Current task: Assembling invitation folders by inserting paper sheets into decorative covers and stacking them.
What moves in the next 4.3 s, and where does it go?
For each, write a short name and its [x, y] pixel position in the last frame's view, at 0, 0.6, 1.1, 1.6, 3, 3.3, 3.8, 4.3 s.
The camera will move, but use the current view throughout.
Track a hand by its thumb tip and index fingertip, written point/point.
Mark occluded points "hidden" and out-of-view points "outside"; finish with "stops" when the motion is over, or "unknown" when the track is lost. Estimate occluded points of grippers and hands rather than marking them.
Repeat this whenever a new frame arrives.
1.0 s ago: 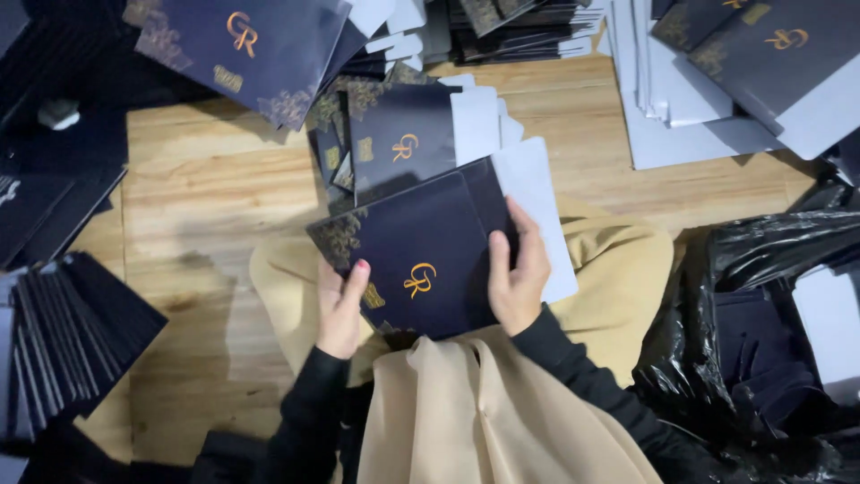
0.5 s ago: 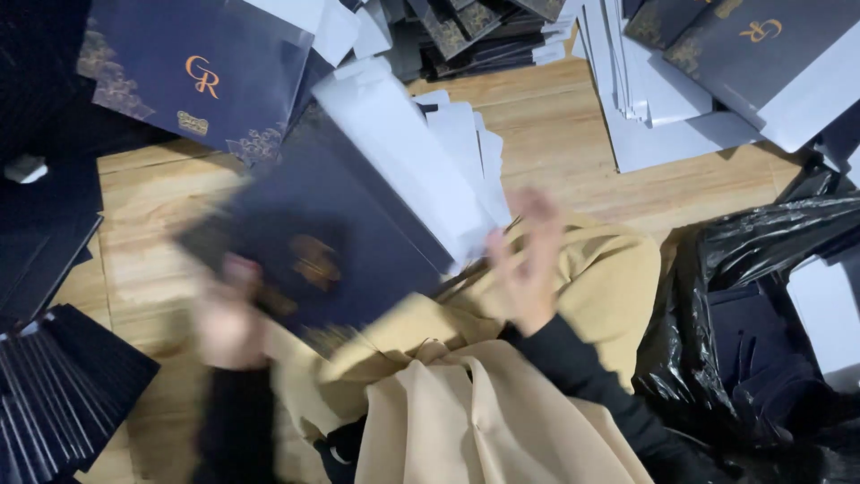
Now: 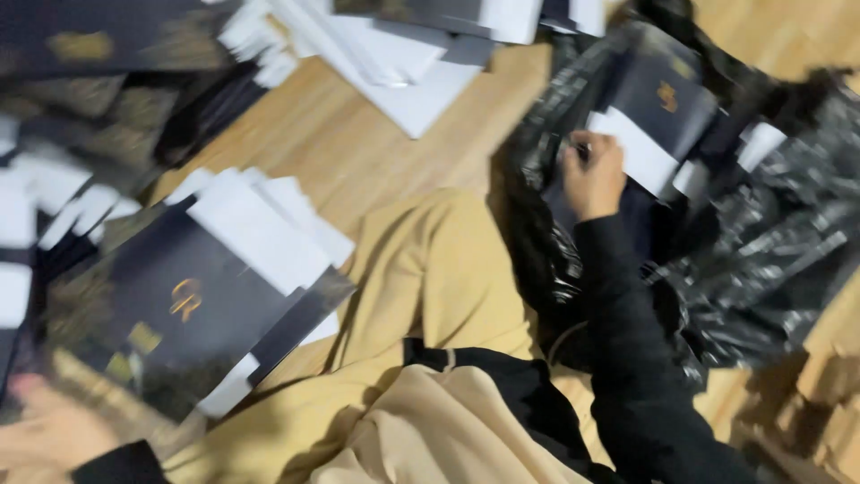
navy folder with gold GR monogram and white flap: [79, 377] [22, 364] outside outside outside outside stops
left hand: [24, 382]/[7, 428] [207, 320]/[156, 335] [2, 417]/outside outside outside outside outside outside
right hand: [570, 152]/[576, 138] [331, 217]/[339, 189] [346, 211]/[357, 187] [151, 394]/[158, 348] outside/[20, 256] [13, 305]/[43, 310] [207, 345]/[206, 342] [230, 340]/[226, 339]

